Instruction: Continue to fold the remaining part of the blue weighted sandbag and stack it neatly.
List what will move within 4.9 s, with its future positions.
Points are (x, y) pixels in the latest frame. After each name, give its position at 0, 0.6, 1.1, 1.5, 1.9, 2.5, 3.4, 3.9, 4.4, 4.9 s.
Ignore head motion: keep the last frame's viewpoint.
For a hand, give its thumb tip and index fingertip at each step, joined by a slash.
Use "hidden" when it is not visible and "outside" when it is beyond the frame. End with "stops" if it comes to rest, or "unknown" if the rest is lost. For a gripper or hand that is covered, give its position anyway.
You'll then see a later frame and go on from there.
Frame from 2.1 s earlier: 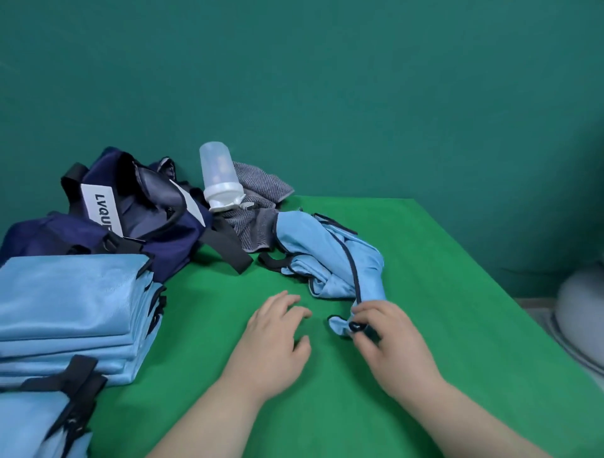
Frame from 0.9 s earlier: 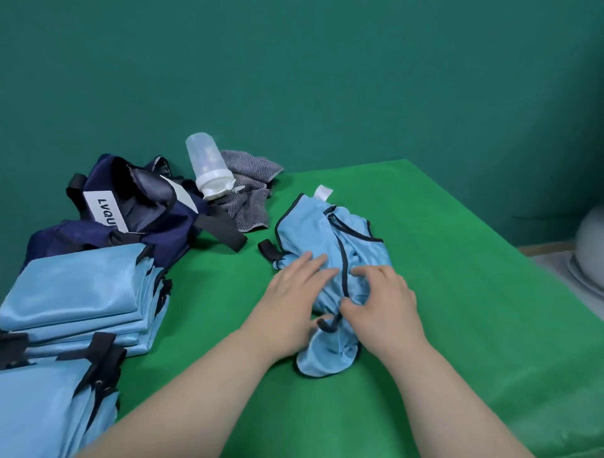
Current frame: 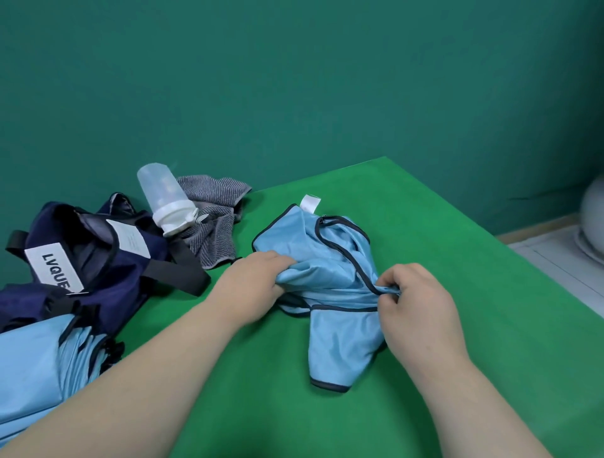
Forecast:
light blue vest with black trim: (335, 302) (334, 324) (336, 323) (339, 305) (339, 305) (273, 402) hidden hidden hidden hidden
left hand: (284, 287)/(297, 270) (328, 305)/(337, 288) (314, 280)/(325, 263) (280, 250)/(288, 243) (265, 246)/(270, 241) (263, 402)/(273, 349) outside unknown
right hand: (390, 296)/(376, 287) (371, 307)/(361, 300) (376, 302)/(370, 299) (394, 293)/(386, 289) (390, 293)/(385, 290) (274, 364)/(268, 359) outside/(96, 441) unknown

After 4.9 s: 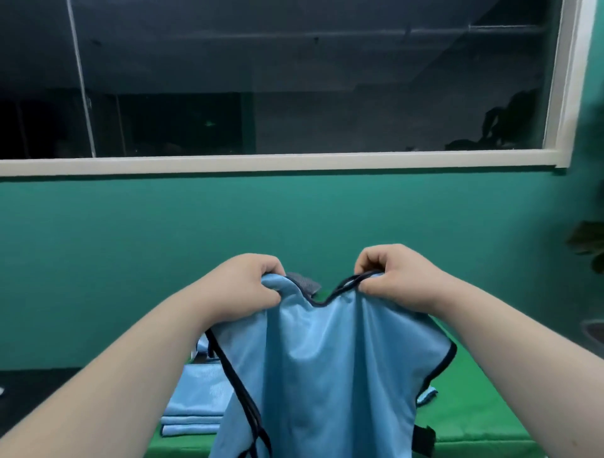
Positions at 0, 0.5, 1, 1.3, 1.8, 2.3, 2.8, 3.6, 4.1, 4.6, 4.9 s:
light blue vest with black trim: (326, 378) (328, 427) (322, 429) (321, 424) (325, 384) (337, 362) (339, 372) (339, 385) stops
crumpled light blue vest with black trim: (427, 395) (427, 395) (350, 365) (354, 363) (357, 325) (364, 303) (370, 307) stops
left hand: (271, 294)/(281, 291) (332, 382)/(329, 374) (316, 396)/(316, 394) (316, 394)/(313, 394) (319, 352)/(316, 353) (331, 323)/(330, 322) (327, 316)/(326, 308) outside/(344, 444) outside (327, 440)/(339, 434) (315, 426)/(322, 424)
right hand: (364, 284)/(361, 283) (336, 374)/(331, 369) (344, 393)/(334, 374) (335, 393)/(330, 372) (344, 340)/(345, 329) (354, 313)/(356, 305) (366, 322)/(364, 319) (383, 421)/(377, 413) outside/(373, 444) (389, 444)/(382, 438) (388, 439)/(382, 429)

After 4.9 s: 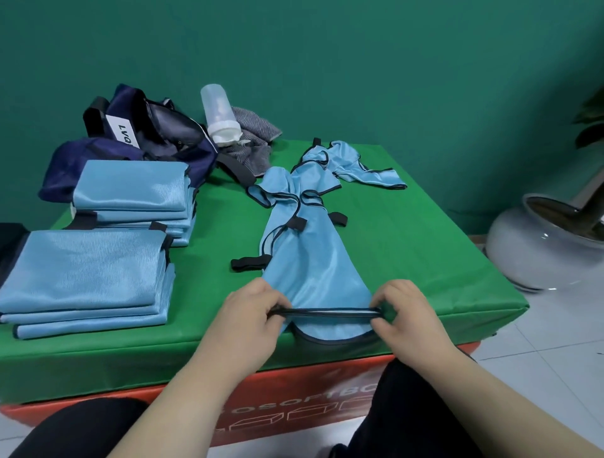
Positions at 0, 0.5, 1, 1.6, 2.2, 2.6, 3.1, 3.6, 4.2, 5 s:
light blue vest with black trim: (311, 260) (324, 245) (391, 229) (509, 269) (495, 303) (435, 252) (348, 157) outside (403, 100) (393, 325)
left hand: (284, 311)/(295, 310) (244, 254)/(267, 256) (132, 36)/(228, 22) unknown
right hand: (376, 320)/(373, 310) (412, 263)/(411, 253) (543, 174)/(584, 157) outside outside outside (500, 51)/(503, 38) outside (593, 109)/(600, 92) outside

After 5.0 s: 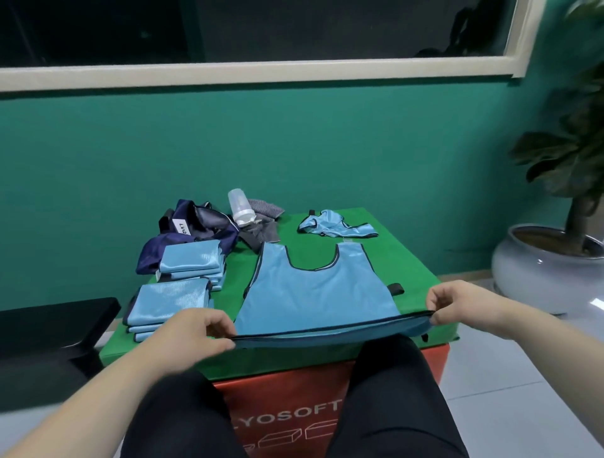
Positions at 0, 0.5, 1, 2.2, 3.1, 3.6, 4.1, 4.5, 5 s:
light blue vest with black trim: (319, 302) (320, 300) (317, 287) (309, 279) stops
left hand: (232, 347)/(231, 342) (250, 292)/(249, 287) (261, 248)/(261, 245) (260, 287)/(259, 284) (254, 290)/(252, 281) (253, 294)/(249, 291) (272, 309)/(283, 304) (292, 299)/(297, 295) (293, 298)/(293, 286)
right hand: (431, 329)/(433, 317) (400, 273)/(400, 266) (365, 242)/(366, 240) (276, 283)/(277, 280) (272, 292)/(275, 287) (239, 280)/(238, 273) (299, 288)/(295, 282) (350, 294)/(351, 280) (365, 287)/(367, 271)

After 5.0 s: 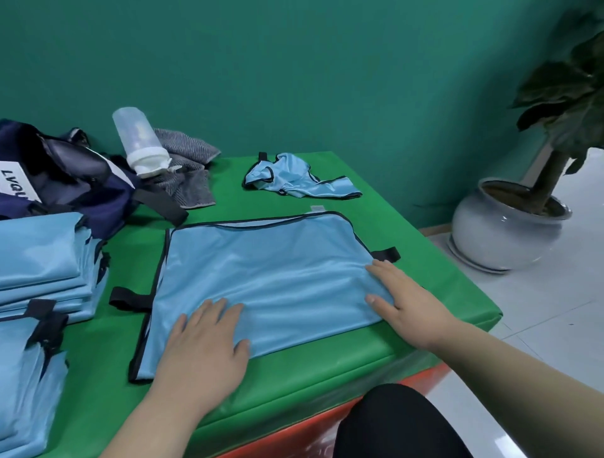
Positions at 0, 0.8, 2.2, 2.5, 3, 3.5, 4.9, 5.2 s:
left hand: (245, 334)/(242, 297) (362, 287)/(352, 261) stops
right hand: (367, 295)/(367, 264) (395, 308)/(396, 264) (369, 244)/(374, 243) (372, 246)/(376, 240) (367, 239)/(366, 230) (370, 235)/(372, 231) (399, 281)/(410, 282) (401, 283)/(404, 278)

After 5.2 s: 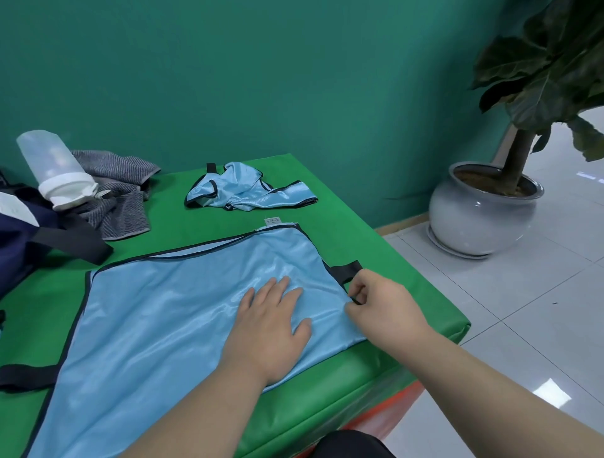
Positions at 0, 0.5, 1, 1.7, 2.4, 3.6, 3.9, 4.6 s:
light blue vest with black trim: (198, 323) (198, 323) (198, 323) (211, 325) (214, 323) (221, 356) (213, 358) (213, 358)
left hand: (307, 317)/(300, 283) (308, 314)/(299, 281) (278, 310)/(287, 313) outside/(89, 438) outside (45, 364)/(57, 357) (96, 377)/(107, 349) (84, 408)/(54, 367)
right hand: (353, 304)/(355, 298) (365, 305)/(359, 304) (347, 352)/(343, 339) (355, 340)/(353, 333) (367, 337)/(362, 339) (337, 267)/(334, 264) (277, 293)/(281, 278) (232, 338)/(238, 300)

